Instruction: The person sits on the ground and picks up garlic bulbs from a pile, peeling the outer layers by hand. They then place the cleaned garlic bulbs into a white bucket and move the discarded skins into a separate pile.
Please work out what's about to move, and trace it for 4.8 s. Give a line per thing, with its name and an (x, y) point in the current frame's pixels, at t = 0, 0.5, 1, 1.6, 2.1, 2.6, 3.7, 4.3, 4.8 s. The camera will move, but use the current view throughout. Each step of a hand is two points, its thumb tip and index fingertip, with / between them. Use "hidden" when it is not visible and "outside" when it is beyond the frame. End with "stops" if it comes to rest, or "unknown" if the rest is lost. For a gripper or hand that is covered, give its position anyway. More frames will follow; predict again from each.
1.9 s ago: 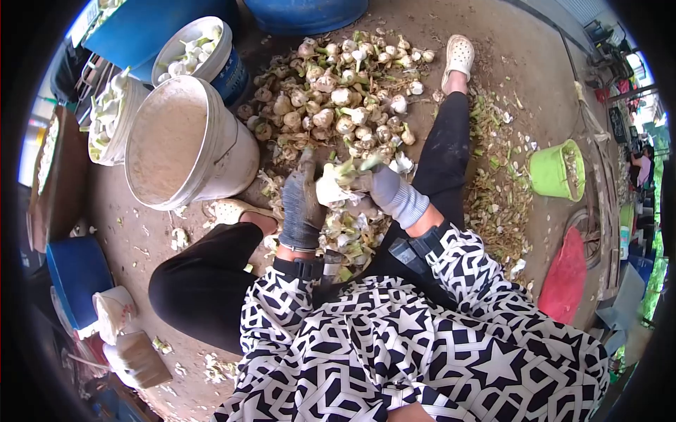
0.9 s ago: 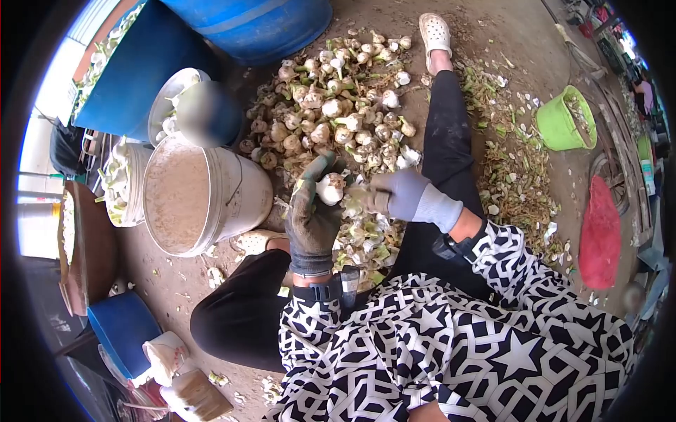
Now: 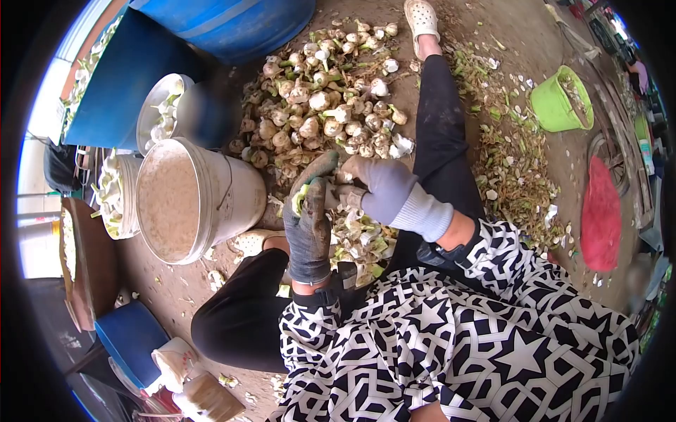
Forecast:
garlic bulb with green stem: (315, 196) (298, 184) hidden hidden hidden hidden hidden hidden hidden
garlic bulb with green stem: hidden hidden hidden hidden hidden (340, 147) (342, 210) (321, 203) (331, 210)
left hand: (319, 184)/(327, 166) (266, 181)/(275, 154) (213, 125)/(224, 119) (379, 212)/(380, 207) (355, 201)/(351, 198) (320, 179)/(323, 180) (333, 209)/(331, 191) (302, 202)/(311, 184) (314, 193)/(329, 186)
right hand: (341, 191)/(345, 168) (367, 208)/(368, 199) (366, 208)/(359, 193) (384, 198)/(363, 204) (347, 178)/(349, 163) (343, 157)/(342, 126) (360, 197)/(355, 202) (407, 158)/(393, 169) (351, 207)/(351, 204)

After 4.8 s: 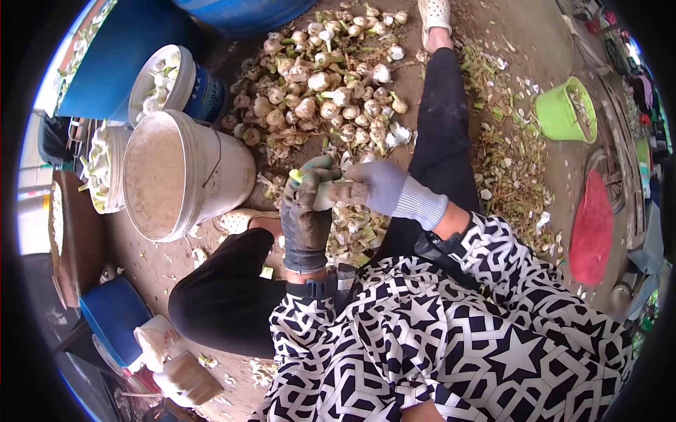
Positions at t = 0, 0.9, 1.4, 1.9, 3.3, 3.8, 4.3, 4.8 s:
garlic bulb with green stem: (321, 195) (314, 183) (311, 182) (202, 100) hidden hidden hidden hidden
garlic bulb with green stem: hidden hidden hidden hidden (332, 177) (295, 174) (272, 179) (259, 168)
left hand: (304, 176)/(321, 170) (292, 164)/(316, 158) (287, 160)/(312, 161) (183, 115)/(209, 90) (306, 170)/(315, 159) (266, 156)/(293, 140) (253, 162)/(268, 133) (244, 164)/(256, 139)
right hand: (342, 193)/(343, 190) (336, 182)/(335, 192) (343, 187)/(336, 195) (370, 210)/(379, 205) (345, 157)/(338, 171) (399, 200)/(389, 206) (371, 200)/(368, 212) (290, 196)/(292, 191)

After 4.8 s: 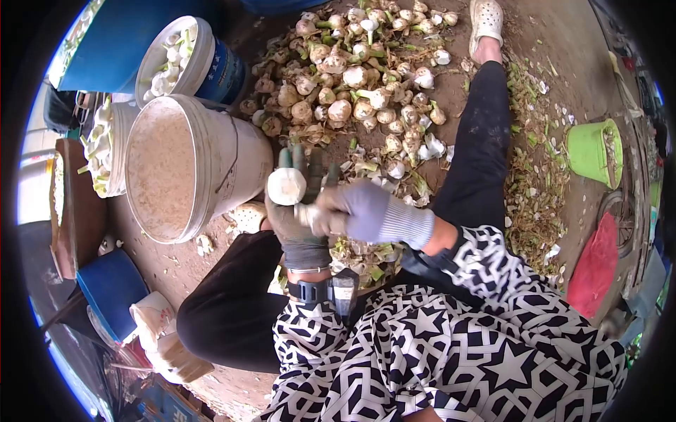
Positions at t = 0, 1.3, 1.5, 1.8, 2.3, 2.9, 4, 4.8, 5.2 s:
garlic bulb with green stem: hidden (361, 186) (354, 207) (347, 215) (311, 192) hidden hidden hidden hidden
garlic bulb with green stem: hidden hidden hidden hidden hidden hidden (361, 229) (298, 207) (152, 203)
left hand: (268, 181)/(284, 149) (363, 189)/(349, 167) (311, 175)/(338, 173) (345, 197)/(349, 189) (281, 190)/(296, 168) (245, 171)/(274, 154) (340, 202)/(357, 193) (269, 194)/(284, 174) (172, 214)/(206, 166)
right hand: (324, 232)/(325, 223) (383, 181)/(379, 189) (378, 202)/(371, 211) (381, 187)/(370, 208) (484, 311)/(473, 324) (358, 129)/(360, 105) (392, 224)/(386, 234) (498, 286)/(461, 289) (373, 157)/(371, 131)

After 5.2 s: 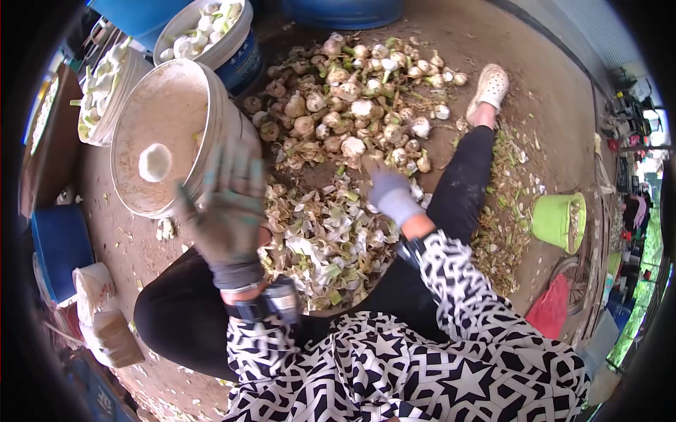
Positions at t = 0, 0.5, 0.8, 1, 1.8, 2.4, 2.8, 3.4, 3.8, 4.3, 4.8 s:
large garlic bulb: (353, 147) (337, 163) (357, 198) (365, 221) (348, 252) (355, 286) (295, 216) (307, 200) (193, 161) hidden hidden
left hand: (175, 182)/(223, 146) (352, 192)/(319, 160) (364, 214)/(339, 174) (385, 235)/(353, 189) (348, 231)/(345, 208) (337, 248)/(359, 252) (264, 202)/(286, 179) (280, 195)/(284, 186) (158, 203)/(207, 148) (323, 175)/(334, 174) (389, 222)/(367, 183)
right hand: (365, 187)/(368, 163) (343, 159)/(335, 145) (362, 188)/(360, 180) (386, 200)/(380, 199) (380, 252)/(368, 246) (419, 266)/(399, 273) (470, 360)/(431, 344) (330, 200)/(337, 197) (372, 264)/(370, 259) (410, 172)/(411, 164) (399, 194)/(386, 192)

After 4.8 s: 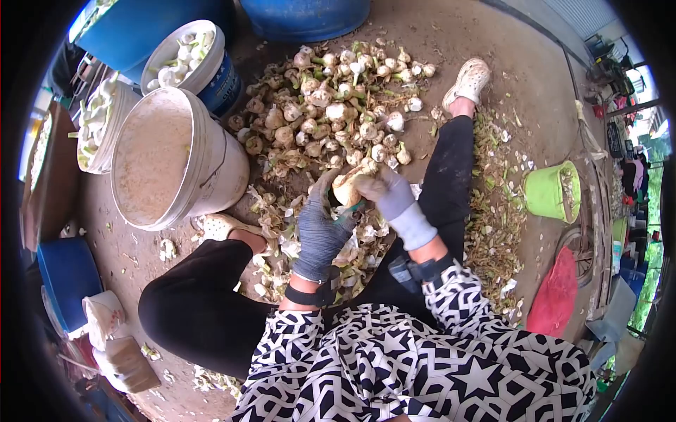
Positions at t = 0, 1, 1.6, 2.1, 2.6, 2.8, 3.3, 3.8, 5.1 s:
garlic bulb with green stem: (348, 188) (332, 226) (272, 191) hidden hidden hidden hidden hidden hidden
garlic bulb with green stem: hidden hidden hidden hidden (356, 193) (362, 200) (352, 214) (337, 217) hidden
left hand: (361, 204)/(334, 171) (329, 210)/(338, 196) (247, 188)/(268, 167) (271, 174)/(290, 169) (367, 209)/(347, 175) (366, 219)/(349, 184) (328, 203)/(360, 197) (341, 206)/(347, 192) (346, 187)/(328, 165)
right hand: (366, 177)/(355, 178) (359, 214)/(343, 222) (374, 258)/(378, 251) (371, 187)/(377, 177) (371, 183)/(362, 181) (364, 195)/(376, 182) (379, 217)/(372, 217) (352, 218)/(348, 225) (353, 173)/(345, 173)

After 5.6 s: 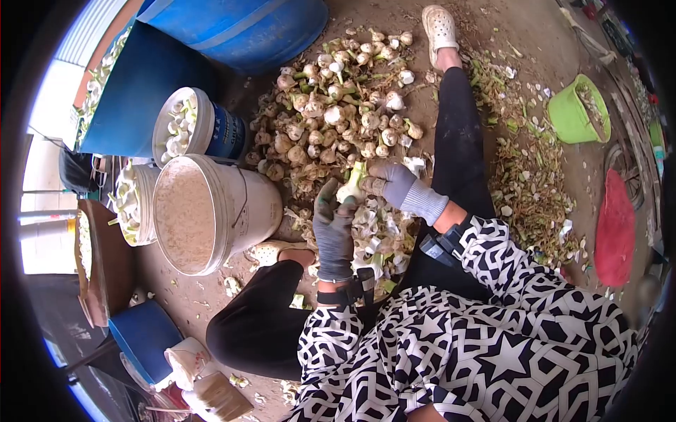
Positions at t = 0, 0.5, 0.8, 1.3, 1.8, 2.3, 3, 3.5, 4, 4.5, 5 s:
small garlic bulb with green stem: (350, 192) (350, 206) (345, 212) (226, 149) hidden hidden hidden hidden hidden hidden hidden
garlic bulb with green stem: hidden hidden hidden hidden hidden (353, 194) (354, 201) (357, 219) (320, 216) (337, 215) (324, 223)
left hand: (354, 201)/(339, 184) (333, 208)/(332, 195) (319, 203)/(329, 195) (210, 167)/(231, 142) (320, 182)/(320, 174) (339, 196)/(352, 189) (351, 209)/(354, 201) (336, 206)/(331, 198) (299, 210)/(314, 198) (337, 206)/(334, 193) (297, 211)/(314, 190)
right hand: (361, 187)/(364, 188) (358, 201)/(358, 212) (385, 195)/(386, 216) (409, 223)/(412, 213) (358, 151)/(366, 146) (370, 180)/(372, 188) (367, 193)/(363, 193) (387, 205)/(365, 211) (426, 233)/(408, 249) (344, 208)/(356, 207) (386, 220)/(389, 229)

